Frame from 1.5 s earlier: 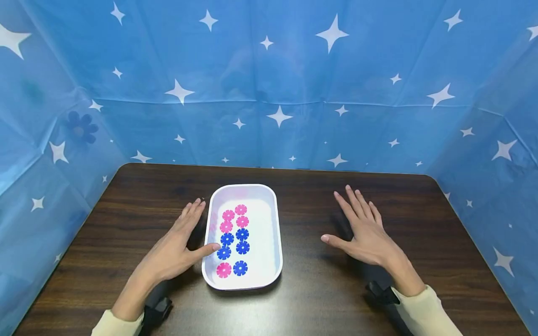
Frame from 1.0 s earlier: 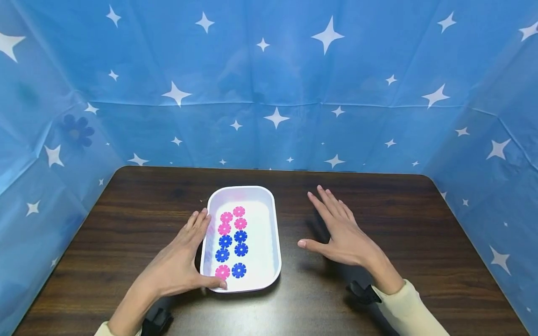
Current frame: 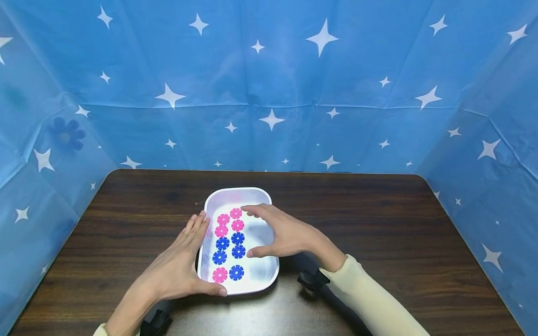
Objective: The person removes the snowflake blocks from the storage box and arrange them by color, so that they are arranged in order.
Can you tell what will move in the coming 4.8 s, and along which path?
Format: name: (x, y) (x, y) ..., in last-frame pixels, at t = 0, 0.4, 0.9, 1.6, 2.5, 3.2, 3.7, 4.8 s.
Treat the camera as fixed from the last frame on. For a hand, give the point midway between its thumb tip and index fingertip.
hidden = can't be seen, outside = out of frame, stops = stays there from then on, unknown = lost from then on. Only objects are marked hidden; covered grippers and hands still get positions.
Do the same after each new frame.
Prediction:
blue snowflake block: (239, 252) (239, 252) (239, 252) (239, 253) (239, 254) (255, 234) (279, 217) (318, 209)
right hand: (240, 227) (233, 235) (231, 244) (234, 247) (237, 243) (254, 225) (277, 211) (314, 205)

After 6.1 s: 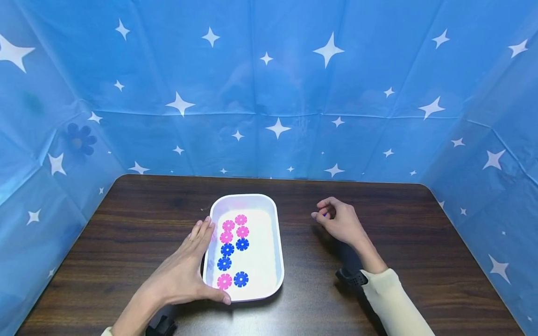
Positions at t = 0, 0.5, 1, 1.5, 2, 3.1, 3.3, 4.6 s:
blue snowflake block: (242, 245) (242, 245) (242, 245) (242, 245) (242, 245) (244, 246) (244, 247) (250, 233)
right hand: (306, 208) (290, 208) (267, 213) (251, 220) (240, 230) (240, 241) (240, 241) (248, 226)

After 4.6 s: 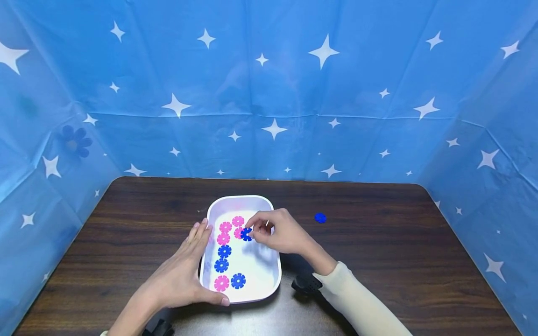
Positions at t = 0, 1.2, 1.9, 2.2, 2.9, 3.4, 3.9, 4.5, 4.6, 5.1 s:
blue snowflake block: (247, 234) (295, 214) (322, 213) (331, 215) (333, 218) hidden hidden (333, 218) stops
right hand: (245, 228) (289, 209) (316, 208) (324, 210) (326, 211) (316, 211) (298, 217) (262, 234) (254, 238) (232, 257)

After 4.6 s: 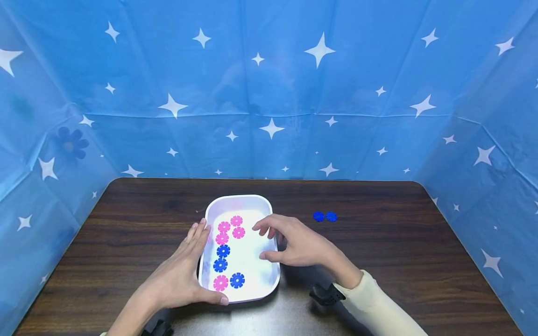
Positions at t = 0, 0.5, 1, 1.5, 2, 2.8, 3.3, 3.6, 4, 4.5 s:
blue snowflake block: (237, 280) (237, 280) (237, 280) (238, 281) (238, 281) (247, 261) (257, 248) (271, 238) (292, 228) (317, 222)
right hand: (253, 237) (231, 257) (232, 270) (235, 273) (236, 269) (246, 251) (257, 240) (269, 232) (287, 223) (310, 216)

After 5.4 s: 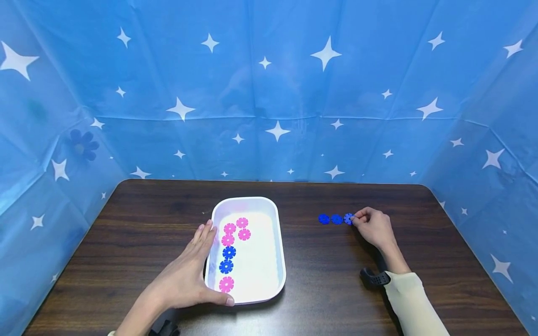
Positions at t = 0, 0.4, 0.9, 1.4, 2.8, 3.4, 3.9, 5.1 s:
pink snowflake block: (226, 284) (226, 284) (226, 284) (226, 284) (226, 284) (228, 286) (230, 282) (262, 246)
right hand: (343, 215) (339, 212) (324, 212) (300, 217) (226, 268) (228, 275) (230, 271) (261, 238)

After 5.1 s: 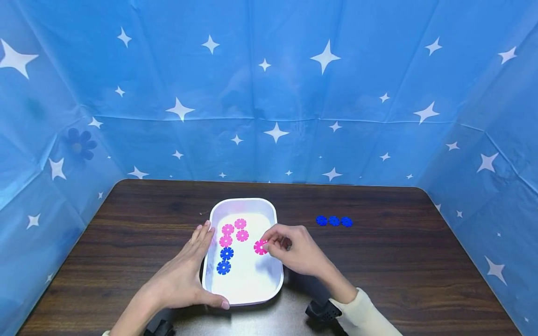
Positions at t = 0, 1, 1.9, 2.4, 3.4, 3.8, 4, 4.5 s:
pink snowflake block: (261, 247) (305, 234) (324, 234) stops
right hand: (259, 239) (299, 227) (321, 228) (310, 227) (265, 231) (245, 237) (238, 242) (224, 256)

